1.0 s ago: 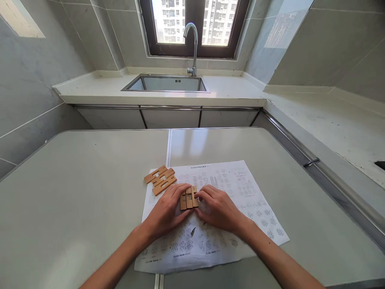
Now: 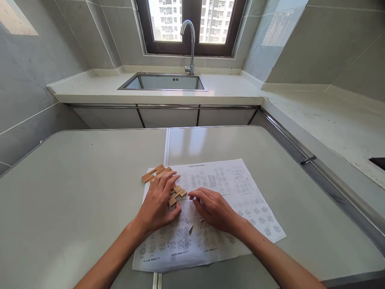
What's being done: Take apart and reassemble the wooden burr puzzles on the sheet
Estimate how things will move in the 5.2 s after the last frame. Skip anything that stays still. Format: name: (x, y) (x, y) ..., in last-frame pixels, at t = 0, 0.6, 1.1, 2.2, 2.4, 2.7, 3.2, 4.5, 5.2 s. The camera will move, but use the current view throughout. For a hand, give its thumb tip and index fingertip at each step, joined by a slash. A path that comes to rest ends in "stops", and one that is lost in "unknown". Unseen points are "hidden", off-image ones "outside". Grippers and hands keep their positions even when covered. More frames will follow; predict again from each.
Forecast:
light notched wooden block: hidden (165, 189) (165, 189) (165, 189) (160, 191) (150, 198) stops
light notched wooden block marked 2: (175, 193) (170, 193) (170, 193) (170, 193) (164, 197) (152, 205) stops
light notched wooden block marked 3: (177, 197) (175, 197) (175, 197) (175, 197) (168, 204) (158, 209) stops
left hand: (175, 200)/(182, 178) (145, 168)/(143, 165) (138, 172)/(134, 177) (138, 180)/(126, 187) (137, 180)/(126, 187) (136, 180)/(126, 186) (138, 177)/(126, 186) (148, 175)/(141, 180) (162, 180)/(153, 180)
right hand: (196, 201)/(187, 198) (198, 198)/(191, 198) (204, 195)/(200, 200) (184, 213)/(179, 184) (176, 218)/(169, 186) (184, 208)/(173, 187) (214, 187)/(206, 189) (214, 189)/(208, 194) (215, 189)/(209, 193)

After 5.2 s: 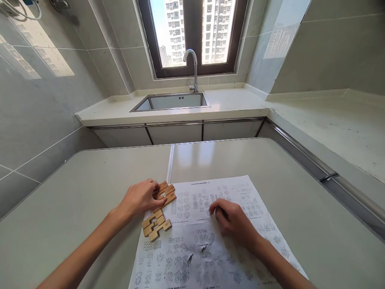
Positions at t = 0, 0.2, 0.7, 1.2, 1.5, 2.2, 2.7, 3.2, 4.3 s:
dark flat wooden slat with side notch: (161, 187) (164, 185) (185, 187) (204, 198) (200, 200) stops
dark flat wooden slat with side notch: (166, 192) (169, 191) (189, 194) (211, 206) (210, 207) (210, 207) (210, 206) (210, 207) (207, 209)
dark flat wooden slat with closed slot: (167, 201) (169, 200) (189, 205) (214, 221) (215, 220) (223, 215) (225, 190) (218, 193) (217, 200)
left hand: (165, 199)/(156, 199) (167, 198)/(158, 197) (188, 202)/(181, 198) (206, 206)/(204, 203) (202, 212)/(201, 210) (207, 212)/(202, 217) (208, 210)/(209, 217) (207, 210)/(209, 217) (206, 211)/(212, 215)
right hand: (219, 210)/(212, 216) (219, 210)/(212, 215) (219, 209)/(212, 214) (225, 205)/(220, 206) (218, 220)/(217, 213) (224, 218)/(235, 218) (229, 192)/(224, 196) (223, 202)/(212, 191) (222, 208)/(211, 190)

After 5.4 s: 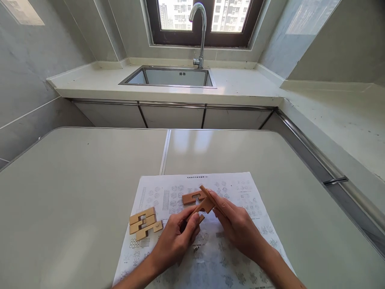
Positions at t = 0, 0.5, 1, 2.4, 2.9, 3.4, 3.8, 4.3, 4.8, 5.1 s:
dark flat wooden slat with side notch: (193, 197) (193, 197) (193, 197) (193, 197) (193, 197) (193, 197) (193, 197) (193, 197) (193, 197) (202, 204)
dark flat wooden slat with side notch: (202, 209) (201, 209) (201, 209) (199, 211) (199, 211) (201, 212) (202, 213) (188, 200) stops
dark flat wooden slat with closed slot: (212, 200) (211, 200) (209, 200) (209, 203) (207, 208) (206, 211) (208, 212) (190, 196) (191, 198) (190, 199)
left hand: (201, 215)/(208, 211) (201, 215)/(208, 212) (201, 216)/(204, 225) (201, 217)/(203, 228) (202, 217)/(204, 225) (203, 219)/(204, 230) (202, 219)/(204, 228) (185, 205)/(193, 208) (187, 204)/(193, 212) (187, 205)/(193, 213)
right hand: (219, 211)/(210, 190) (218, 211)/(209, 190) (216, 212)/(207, 192) (217, 214)/(206, 195) (211, 217)/(201, 198) (211, 216)/(202, 201) (211, 217)/(201, 202) (208, 211)/(198, 197) (207, 211)/(202, 201) (210, 207)/(208, 206)

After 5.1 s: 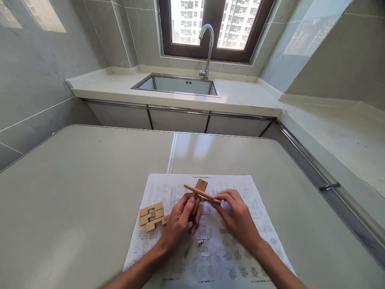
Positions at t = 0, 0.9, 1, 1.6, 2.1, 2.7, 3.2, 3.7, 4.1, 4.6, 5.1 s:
dark flat wooden slat with side notch: (208, 200) (230, 200) (230, 200) (222, 204) (221, 208) (219, 206) (211, 204) (208, 202) (208, 201) (218, 194) (244, 181)
dark flat wooden slat with side notch: (199, 194) (199, 193) (199, 194) (205, 198) (205, 200) (205, 204) (208, 206) (211, 206) (212, 203) (217, 194) (245, 181)
dark flat wooden slat with closed slot: (199, 193) (200, 190) (200, 191) (205, 195) (204, 195) (204, 197) (211, 201) (216, 202) (215, 200) (217, 194) (245, 181)
left hand: (197, 197)/(201, 206) (198, 195)/(202, 205) (198, 196)/(200, 207) (203, 201)/(207, 211) (205, 202)/(209, 211) (204, 204)/(205, 215) (206, 207)/(212, 217) (211, 217)/(213, 228) (207, 209)/(210, 228) (203, 201)/(205, 220) (206, 205)/(204, 221)
right hand: (215, 202)/(214, 202) (229, 193)/(222, 195) (230, 192)/(222, 196) (225, 202)/(212, 192) (225, 202)/(214, 194) (224, 201)/(215, 198) (219, 202)/(217, 202) (219, 204)/(217, 206) (217, 206)/(215, 208) (222, 199)/(220, 210) (243, 183)/(243, 187)

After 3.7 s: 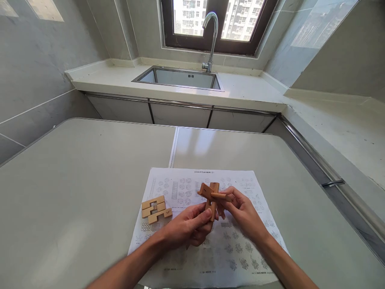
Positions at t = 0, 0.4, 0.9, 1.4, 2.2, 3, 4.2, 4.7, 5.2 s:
dark flat wooden slat with side notch: (211, 195) (210, 195) (220, 188) (246, 175) stops
dark flat wooden slat with side notch: (213, 200) (213, 196) (218, 188) (247, 175) stops
dark flat wooden slat with closed slot: (217, 196) (216, 194) (218, 188) (247, 175) stops
light notched wooden block: (153, 201) (153, 201) (153, 201) (153, 201) (153, 201) (153, 201) (191, 193) (196, 204) (192, 201)
light notched wooden block marked 2: (153, 210) (153, 210) (153, 210) (153, 210) (153, 210) (153, 210) (193, 200) (203, 207) (204, 208)
light notched wooden block marked 3: (160, 215) (160, 215) (160, 215) (160, 215) (160, 215) (160, 215) (199, 203) (211, 206) (218, 198)
left hand: (213, 210)/(215, 221) (208, 202)/(212, 221) (205, 194)/(206, 213) (208, 198)/(205, 214) (209, 199)/(205, 214) (204, 240)/(201, 239) (193, 210)/(190, 189) (204, 225)/(202, 192) (199, 219)/(196, 189)
right hand: (220, 198)/(219, 200) (218, 200)/(216, 202) (224, 193)/(221, 204) (245, 178)/(245, 182) (246, 180)/(245, 175) (225, 193)/(224, 196) (219, 201)/(217, 203) (211, 212)/(212, 194) (216, 212)/(213, 185)

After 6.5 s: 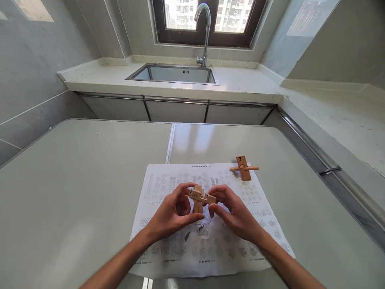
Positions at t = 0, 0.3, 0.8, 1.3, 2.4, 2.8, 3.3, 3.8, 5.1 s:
light notched wooden block: (197, 201) (199, 204) (200, 207) (199, 204) (194, 199) (198, 207) (204, 219) (201, 214) (227, 176)
light notched wooden block marked 2: hidden hidden hidden hidden (208, 207) (209, 212) (208, 218) (204, 210) (226, 175)
light notched wooden block marked 3: (203, 197) (201, 200) (201, 199) (199, 196) (194, 192) (199, 199) (207, 212) (202, 207) (228, 176)
left hand: (205, 217)/(198, 188) (206, 223)/(200, 191) (206, 227)/(201, 195) (205, 220)/(199, 191) (200, 215)/(194, 186) (204, 228)/(198, 192) (207, 237)/(207, 201) (206, 236)/(203, 197) (202, 212)/(198, 193)
right hand: (210, 205)/(206, 194) (209, 206)/(209, 201) (208, 205)/(208, 200) (208, 202)/(206, 194) (205, 219)/(197, 197) (208, 217)/(200, 209) (205, 227)/(197, 216) (207, 216)/(202, 211) (230, 174)/(228, 184)

